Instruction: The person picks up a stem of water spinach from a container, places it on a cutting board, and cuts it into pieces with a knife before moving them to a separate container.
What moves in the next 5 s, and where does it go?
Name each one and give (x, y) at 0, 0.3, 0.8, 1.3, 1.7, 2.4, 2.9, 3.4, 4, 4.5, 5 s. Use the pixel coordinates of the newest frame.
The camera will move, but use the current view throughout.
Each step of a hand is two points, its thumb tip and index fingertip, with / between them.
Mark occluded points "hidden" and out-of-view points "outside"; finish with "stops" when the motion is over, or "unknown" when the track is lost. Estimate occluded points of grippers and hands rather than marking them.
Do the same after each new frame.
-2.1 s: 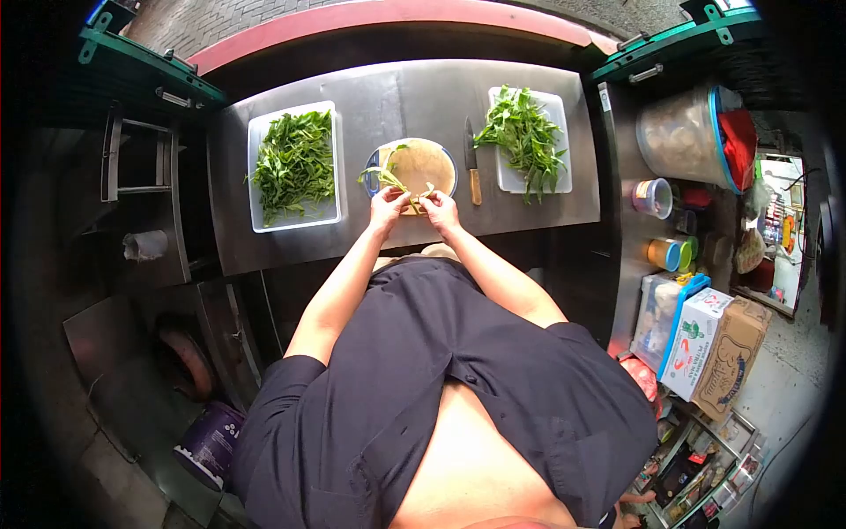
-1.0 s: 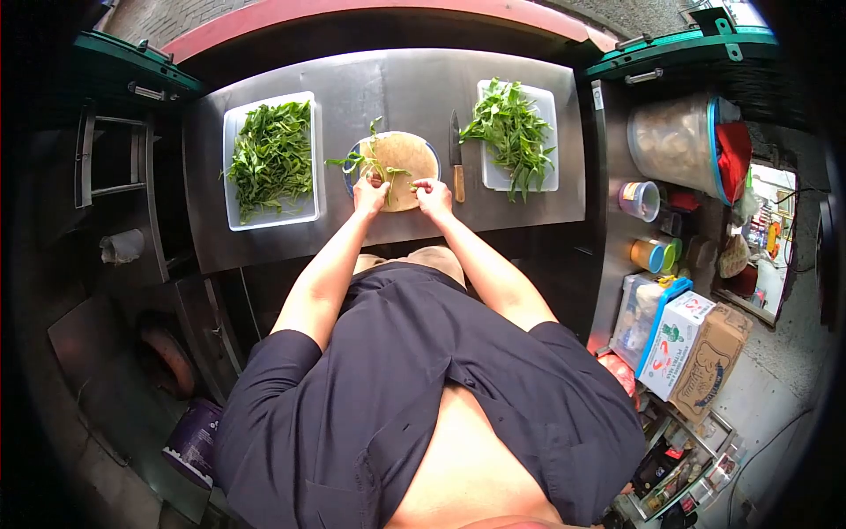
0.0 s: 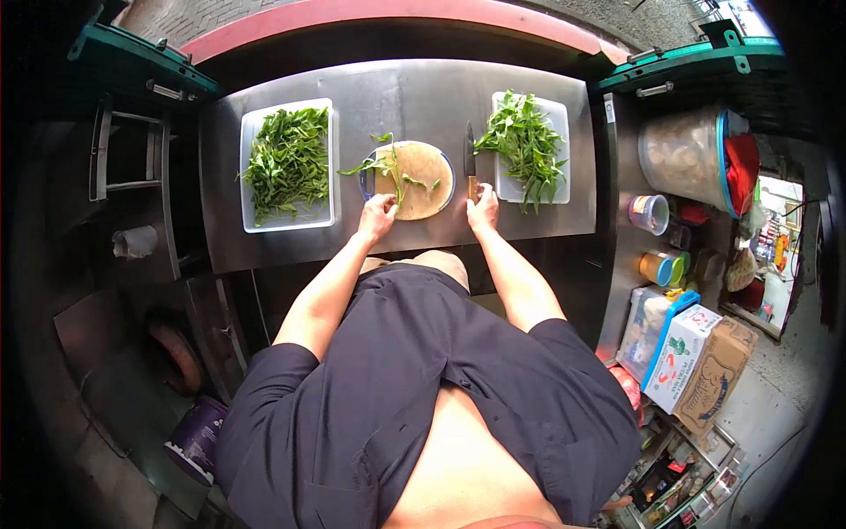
kitchen knife with wooden handle: (471, 165) (466, 168) (436, 203) (432, 210) (425, 213) (421, 218) (421, 218) (421, 220) (424, 223) (434, 188) (435, 198)
left hand: (396, 207)/(394, 198) (407, 222)/(406, 199) (398, 215)/(406, 187) (390, 217)/(403, 187) (383, 213)/(401, 184) (385, 213)/(401, 183) (383, 214)/(401, 183) (385, 213)/(401, 183) (384, 213)/(401, 184) (389, 213)/(402, 183) (391, 213)/(401, 183)
right hand: (468, 201)/(482, 185) (464, 204)/(475, 196) (441, 242)/(446, 232) (441, 241)/(445, 226) (438, 244)/(440, 229) (434, 253)/(435, 234) (434, 255)/(435, 236) (434, 257)/(436, 243) (440, 260)/(439, 249) (448, 224)/(449, 212) (446, 229)/(447, 214)

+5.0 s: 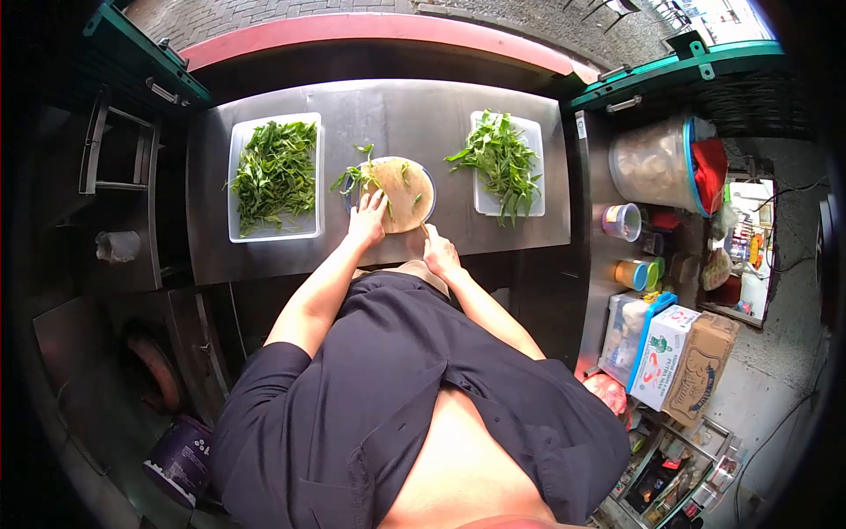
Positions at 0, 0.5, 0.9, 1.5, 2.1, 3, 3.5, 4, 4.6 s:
kitchen knife with wooden handle: (416, 212) (405, 218) (407, 215) (418, 218) (419, 213) (410, 230) (413, 228) (423, 225) (427, 219)
leafy water spinach stem: (368, 177) (368, 175) (369, 175) (370, 179) (394, 156) (381, 171) stops
left hand: (375, 226)/(384, 197) (377, 223)/(382, 193) (375, 218)/(381, 193) (397, 207)/(384, 209) (391, 195)/(389, 193) (384, 222)/(380, 202) (381, 226)/(388, 199) (385, 231)/(393, 199) (388, 229)/(392, 199)
right hand: (428, 240)/(428, 226) (417, 241)/(423, 241) (418, 238)/(423, 241) (429, 243)/(433, 248) (431, 241)/(435, 245) (422, 257)/(427, 260) (428, 254)/(434, 255) (443, 246)/(447, 246) (449, 238)/(454, 235)

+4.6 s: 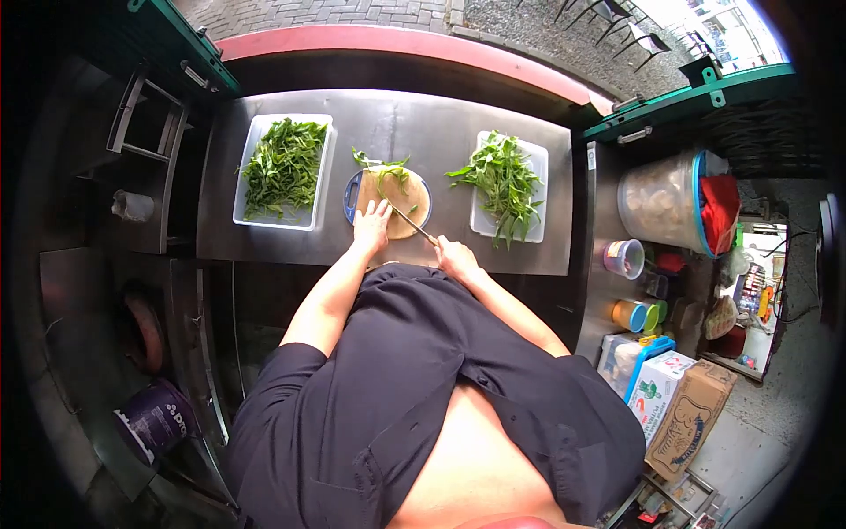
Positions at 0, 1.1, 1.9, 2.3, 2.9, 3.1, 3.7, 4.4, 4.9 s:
leafy water spinach stem: (381, 175) (382, 175) (382, 175) (384, 176) (382, 175) (380, 176) (359, 179) stops
left hand: (379, 233)/(387, 205) (370, 234)/(387, 206) (369, 234)/(386, 210) (370, 232)/(385, 209) (373, 225)/(381, 205) (374, 221)/(379, 201) (376, 215)/(372, 197) (371, 201)/(363, 200) (361, 201)/(358, 203)
right hand: (435, 249)/(442, 247) (424, 274)/(429, 271) (431, 251)/(435, 247) unknown

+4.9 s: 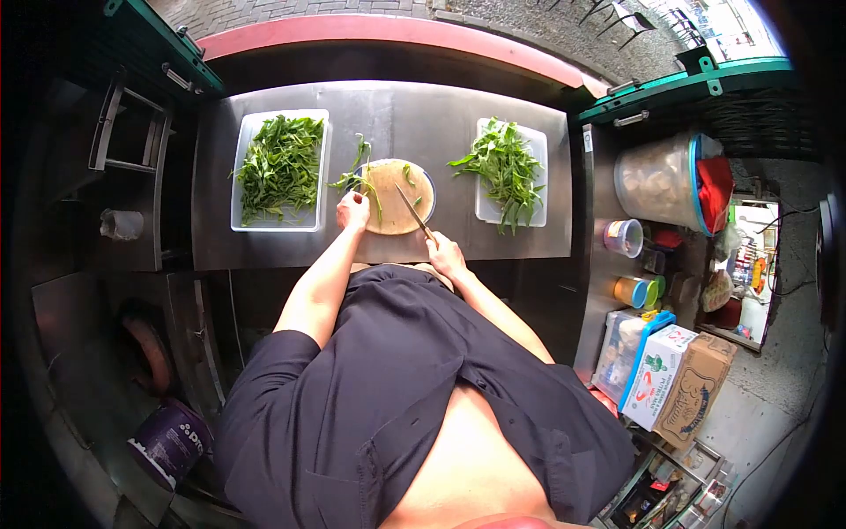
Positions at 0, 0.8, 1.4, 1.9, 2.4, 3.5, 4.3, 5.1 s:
leafy water spinach stem: (360, 179) (359, 179) (376, 191) (370, 196) (381, 180) stops
left hand: (365, 197)/(361, 199) (372, 204)/(368, 205) (379, 205)/(369, 201) (380, 212)/(371, 220) (381, 208)/(375, 201) (372, 233)/(386, 205) stops
right hand: (427, 240)/(428, 237) (432, 244)/(433, 242) (437, 237)/(437, 235) (433, 245)/(433, 241) (432, 246)/(432, 241) (430, 253)/(432, 247) (433, 244)/(439, 243) (436, 255)/(440, 252)

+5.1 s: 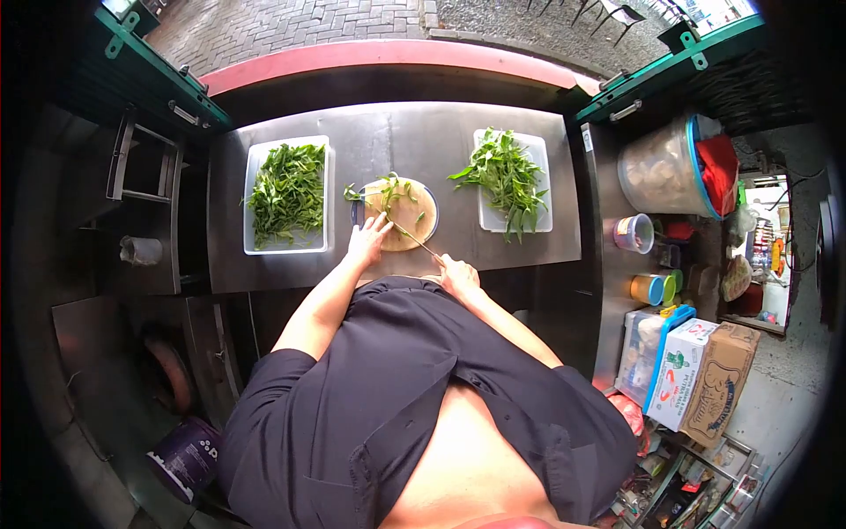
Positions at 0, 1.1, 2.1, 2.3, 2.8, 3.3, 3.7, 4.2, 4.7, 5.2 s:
kitchen knife with wooden handle: (420, 243) (426, 230) (415, 229) (421, 226) (425, 233) (418, 230) (415, 232) (410, 241) stops
left hand: (374, 254)/(390, 223) (380, 244)/(387, 220) (386, 237)/(383, 222) (384, 227)/(374, 220) (384, 216)/(380, 210) (385, 224)/(382, 220) (386, 221)/(381, 222) (385, 221)/(379, 220) (382, 214)/(376, 222) (381, 221)/(376, 221)
right hand: (440, 267)/(445, 264) (437, 254)/(441, 253) (428, 251)/(432, 248) (433, 249)/(435, 247) (436, 259)/(437, 256) (430, 254)/(432, 251) (425, 256)/(429, 256) (426, 263)/(431, 263) stops

